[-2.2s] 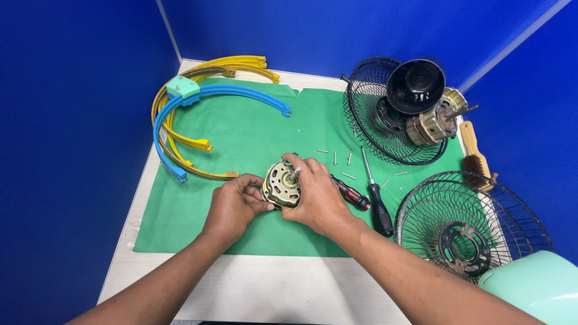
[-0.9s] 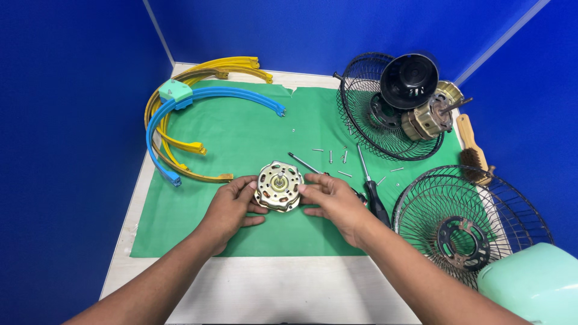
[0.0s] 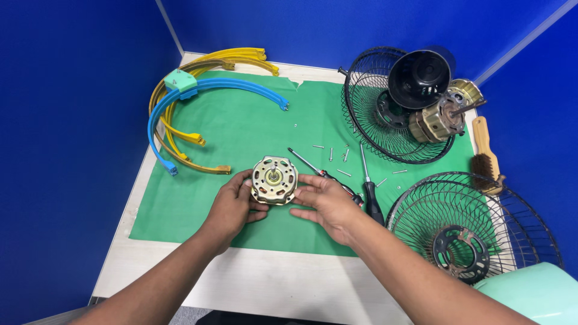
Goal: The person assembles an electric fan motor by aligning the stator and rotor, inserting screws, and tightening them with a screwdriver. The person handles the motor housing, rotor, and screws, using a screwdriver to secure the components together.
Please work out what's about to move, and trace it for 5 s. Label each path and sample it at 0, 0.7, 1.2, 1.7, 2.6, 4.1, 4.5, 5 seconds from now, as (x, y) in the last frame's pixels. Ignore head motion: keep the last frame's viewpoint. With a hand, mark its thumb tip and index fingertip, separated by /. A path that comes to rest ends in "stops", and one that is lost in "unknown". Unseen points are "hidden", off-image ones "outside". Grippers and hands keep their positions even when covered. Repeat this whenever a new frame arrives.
long silver screw: (331, 153) hidden hidden (311, 153) (289, 163) stops
left hand: (249, 181)/(258, 174) (250, 182)/(254, 168) (280, 196)/(251, 155) (287, 192)/(254, 146) (286, 170)/(284, 163) (287, 165)/(282, 160) (285, 164)/(280, 158) (283, 161)/(278, 161)
right hand: (297, 193)/(293, 179) (325, 159)/(322, 152) (332, 155)/(328, 149) (311, 158)/(307, 151) (294, 163)/(294, 177) (295, 161)/(294, 158) stops

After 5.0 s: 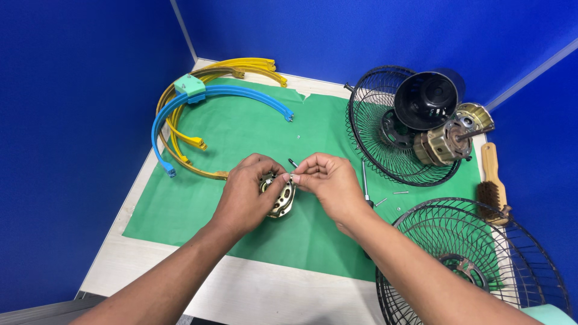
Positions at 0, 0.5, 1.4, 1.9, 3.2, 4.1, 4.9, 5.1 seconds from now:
red and black screwdriver: (294, 163) (294, 163) (294, 163) (294, 163) (294, 163) (294, 163) (331, 203) (336, 195)
left hand: (285, 178)/(280, 177) (282, 179)/(281, 178) (280, 182)/(278, 177) (281, 182)/(279, 176) (283, 176)/(281, 173) (269, 158)/(272, 146) (260, 174)/(278, 169) (272, 212)/(273, 161)
right hand: (293, 176)/(295, 173) (305, 176)/(305, 173) (302, 179)/(292, 158) (292, 174)/(291, 179) (307, 186)/(301, 183) (323, 195)/(318, 196) (342, 217)/(337, 193) (337, 205)/(341, 186)

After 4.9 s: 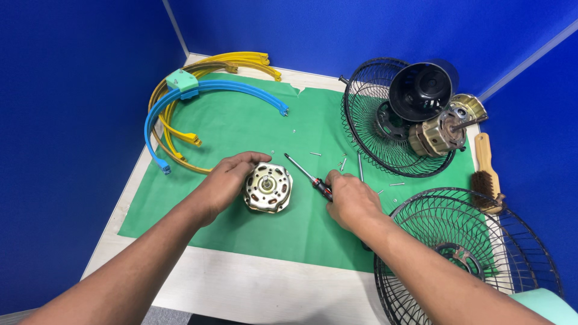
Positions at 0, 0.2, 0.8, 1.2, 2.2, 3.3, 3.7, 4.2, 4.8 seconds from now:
red and black screwdriver: (322, 187) (325, 179) (335, 125) (325, 123) (290, 129) (289, 127) (297, 127) (301, 129) (301, 139)
left hand: (253, 163)/(272, 159) (265, 200)/(267, 151) (284, 212)/(270, 153) (283, 211)/(270, 155) (275, 209)/(274, 152) (271, 210)/(274, 152) (272, 210)/(275, 153) (268, 212)/(277, 155) (269, 215)/(275, 151)
right hand: (336, 205)/(331, 182) (331, 193)/(335, 175) (338, 133)/(352, 97) (325, 132)/(336, 89) (296, 135)/(280, 81) (293, 133)/(283, 69) (301, 130)/(291, 77) (303, 130)/(287, 79) (302, 145)/(288, 94)

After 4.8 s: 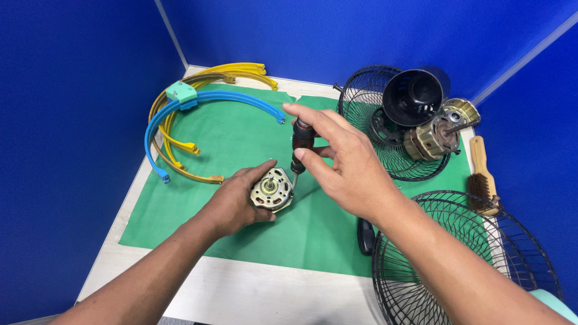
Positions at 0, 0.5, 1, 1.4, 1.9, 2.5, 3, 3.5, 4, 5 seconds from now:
red and black screwdriver: (301, 150) (306, 153) (297, 153) (293, 156) (309, 155) (292, 164) (290, 167) (293, 172) (315, 178) (349, 172)
left hand: (269, 223)/(274, 159) (273, 224)/(276, 157) (271, 216)/(270, 164) (266, 223)/(271, 168) (263, 224)/(271, 172) (262, 225)/(270, 172) (261, 226)/(271, 174) stops
right hand: (301, 154)/(286, 105) (297, 154)/(293, 110) (293, 163)/(291, 110) (292, 156)/(289, 101) (308, 153)/(317, 103) (293, 165)/(291, 108) (284, 171)/(287, 117) (278, 167)/(293, 129) (297, 154)/(326, 160) (371, 135)/(375, 148)

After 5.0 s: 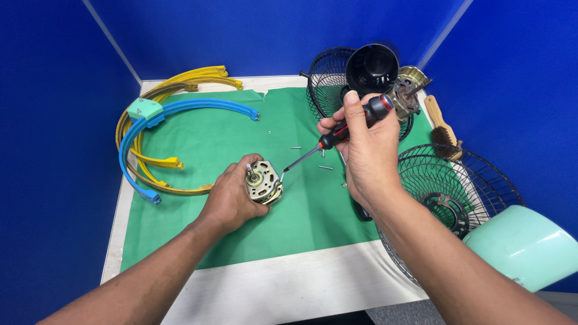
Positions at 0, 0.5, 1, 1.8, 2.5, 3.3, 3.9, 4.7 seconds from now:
right hand: (353, 95)/(357, 108) (360, 96)/(365, 111) (355, 99)/(358, 112) (355, 98)/(359, 111) (338, 102)/(346, 112) (336, 98)/(346, 109) (336, 97)/(347, 108) (343, 102)/(354, 113)

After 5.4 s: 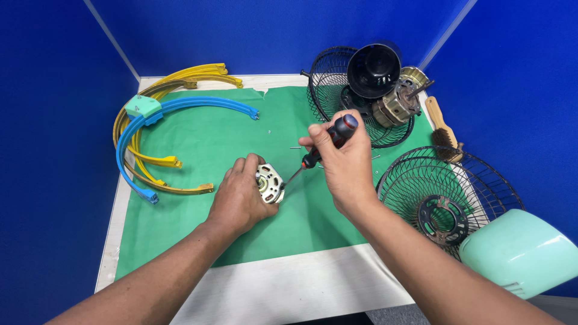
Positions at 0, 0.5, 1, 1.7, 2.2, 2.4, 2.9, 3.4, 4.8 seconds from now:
small brass-coloured fan motor: (267, 184) (267, 184) (266, 183) (267, 183) (267, 184) (267, 183) (262, 177) (256, 182) (263, 191)
red and black screwdriver: (320, 151) (317, 153) (307, 156) (309, 157) (309, 159) (319, 159) (324, 201) (313, 198) (312, 181)
left hand: (274, 207)/(261, 167) (273, 206)/(260, 166) (273, 208)/(260, 168) (274, 209)/(260, 167) (274, 208)/(261, 167) (274, 206)/(258, 166) (279, 195)/(253, 161) (274, 190)/(249, 165) (273, 195)/(254, 180)
right hand: (312, 125)/(330, 127) (296, 140)/(318, 134) (286, 146)/(307, 136) (287, 147)/(311, 139) (287, 151)/(311, 143) (301, 146)/(324, 146) (294, 179)/(293, 175) (290, 176)/(286, 167) (278, 174)/(287, 167)

